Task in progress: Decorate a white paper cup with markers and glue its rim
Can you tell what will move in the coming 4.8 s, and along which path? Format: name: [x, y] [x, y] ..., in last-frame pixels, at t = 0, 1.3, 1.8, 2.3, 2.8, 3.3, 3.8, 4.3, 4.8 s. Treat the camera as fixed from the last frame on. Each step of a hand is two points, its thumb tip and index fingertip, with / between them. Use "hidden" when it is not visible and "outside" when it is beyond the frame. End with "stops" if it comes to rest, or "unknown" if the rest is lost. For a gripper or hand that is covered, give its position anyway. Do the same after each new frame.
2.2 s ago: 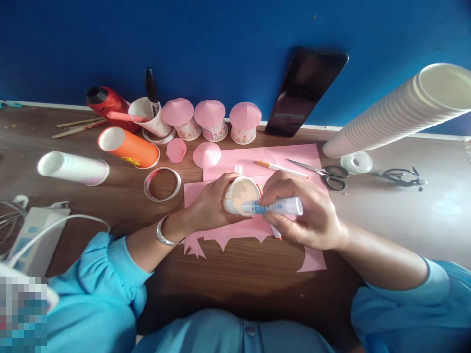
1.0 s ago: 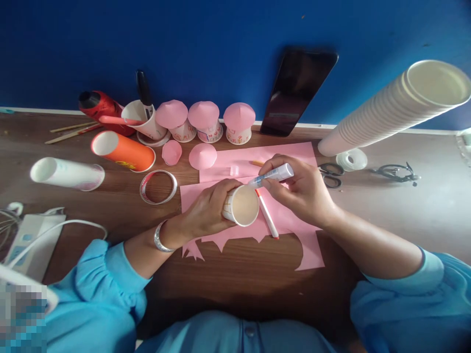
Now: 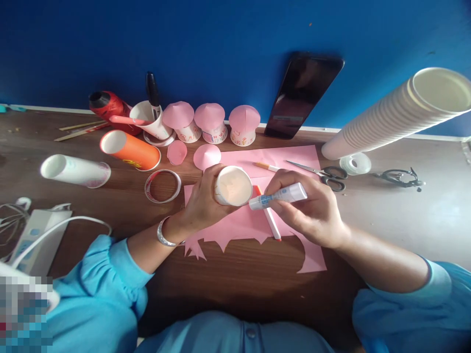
decorated white paper cup: [233, 187] [239, 193] [243, 200] [246, 207] [237, 196] [232, 187] [241, 196] [244, 201] [242, 204]
clear glue pen with blue label: [278, 196] [267, 212] [264, 219] [273, 186] [277, 179] [272, 195] [286, 186] [277, 159] [268, 164]
left hand: [243, 200]/[226, 167] [244, 204]/[236, 173] [250, 213]/[246, 185] [250, 209]/[247, 189] [241, 200]/[236, 179] [237, 195]/[226, 169] [250, 219]/[242, 176] [243, 233]/[243, 174] [235, 187]/[242, 172]
right hand: [265, 200]/[267, 197] [255, 217]/[253, 214] [255, 222]/[251, 219] [262, 188]/[261, 186] [269, 181]/[266, 181] [262, 199]/[260, 199] [279, 193]/[278, 183] [277, 164]/[276, 156] [268, 169]/[267, 162]

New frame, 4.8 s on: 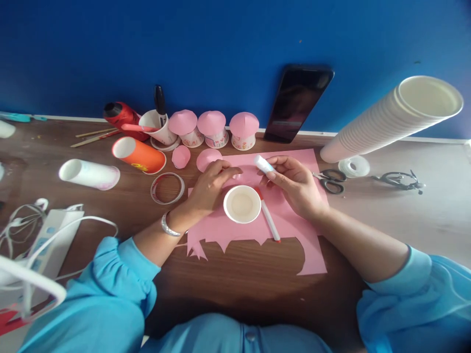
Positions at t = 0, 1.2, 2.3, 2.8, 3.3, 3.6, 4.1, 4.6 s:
clear glue pen with blue label: [266, 167] [252, 178] [250, 181] [261, 158] [261, 149] stops
left hand: [236, 190]/[243, 175] [237, 176]/[231, 169] [243, 186]/[234, 177] [231, 173]/[230, 169] [229, 175]/[228, 172] [204, 160]/[209, 155] [201, 170]/[213, 155] [199, 170]/[210, 147]
right hand: [266, 171]/[266, 166] [252, 183]/[250, 176] [253, 182]/[248, 179] [264, 161]/[259, 156] [278, 204]/[273, 202] stops

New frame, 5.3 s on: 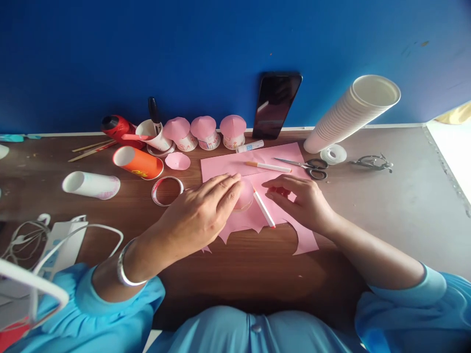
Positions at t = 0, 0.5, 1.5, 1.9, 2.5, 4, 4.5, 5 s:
decorated white paper cup: [244, 204] [244, 204] [235, 207] [236, 206] [235, 206] hidden hidden hidden
left hand: [223, 202]/[242, 182] [225, 214]/[222, 166] [236, 210]/[233, 184] [239, 210]/[233, 183] [235, 210]/[232, 183] [242, 217]/[230, 184] [241, 214]/[234, 186] [217, 196]/[219, 179]
right hand: [268, 191]/[261, 189] [257, 187]/[256, 181] [242, 191]/[246, 181] [240, 184]/[244, 176] [247, 172]/[248, 169] [227, 220]/[224, 172] stops

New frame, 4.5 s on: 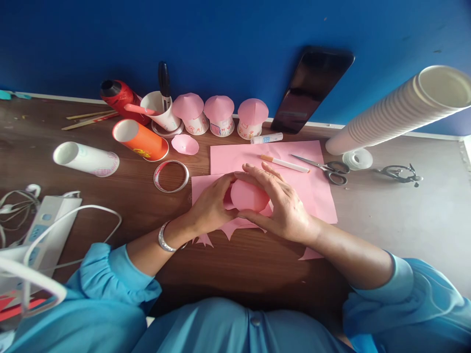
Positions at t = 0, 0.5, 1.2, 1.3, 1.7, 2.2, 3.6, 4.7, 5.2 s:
left hand: [249, 210]/[244, 180] [229, 189]/[232, 170] [238, 180]/[226, 197] [238, 178]/[226, 197] [236, 177]/[225, 198] [267, 219]/[270, 160] [272, 205]/[282, 184] [274, 229]/[274, 149] [258, 218]/[254, 162]
right hand: [238, 213]/[244, 163] [237, 213]/[244, 162] [237, 213]/[241, 163] [237, 212]/[241, 163] [237, 212]/[243, 162] [297, 205]/[320, 157] [283, 221]/[282, 205] [280, 226]/[301, 169] [236, 218]/[244, 163]

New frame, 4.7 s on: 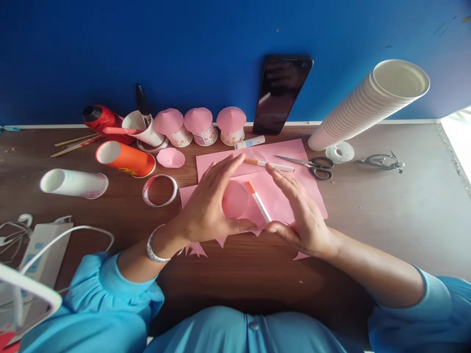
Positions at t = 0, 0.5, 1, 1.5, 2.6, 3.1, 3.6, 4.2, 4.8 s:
pink paper cone roof: [235, 199] [231, 197] [232, 200] [229, 200] [229, 201] [227, 203] stops
left hand: [260, 233]/[249, 155] [247, 223]/[235, 169] [238, 215]/[234, 181] [243, 230]/[238, 166] [239, 232]/[239, 169] [232, 235]/[226, 167] [233, 211]/[238, 188] [234, 208]/[240, 185] [235, 214]/[237, 187]
right hand: [263, 230]/[272, 172] [222, 226]/[222, 172] [224, 219]/[223, 177] [230, 220]/[228, 177] [230, 220]/[227, 178] [222, 232]/[211, 187] [212, 219]/[205, 208] [212, 218]/[205, 211] [211, 221]/[202, 210]

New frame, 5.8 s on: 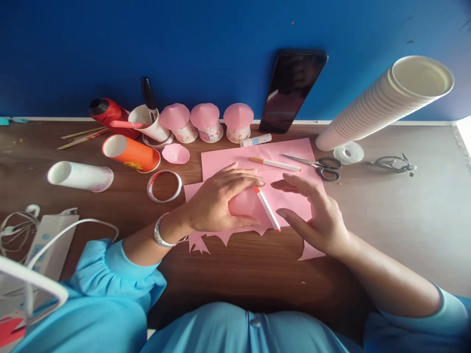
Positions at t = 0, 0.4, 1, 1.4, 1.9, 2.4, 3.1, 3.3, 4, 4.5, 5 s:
decorated white paper cup: hidden hidden hidden hidden hidden [198, 153] [193, 152] [190, 150] [205, 165] [227, 187] [233, 186]
pink paper cone roof: [244, 202] [244, 201] [238, 198] [236, 198] [232, 194] [193, 138] [184, 138] [180, 137] [195, 147] [244, 176] [270, 163]
left hand: [262, 228]/[268, 185] [264, 232]/[269, 175] [255, 224]/[259, 175] [252, 235]/[255, 159] [238, 208]/[233, 182] [206, 156]/[187, 133] [199, 157]/[176, 139] [199, 157]/[178, 138] [215, 170]/[207, 147] [242, 203]/[231, 177] [235, 206]/[229, 176]
right hand: [276, 209]/[282, 173] [277, 209]/[278, 178] [266, 223]/[252, 211] [267, 218]/[254, 203] [271, 215]/[257, 205] [268, 217]/[254, 210] [267, 218]/[255, 210] [267, 217]/[254, 211] [269, 214]/[257, 206] [256, 196]/[250, 188] [295, 156]/[289, 163]

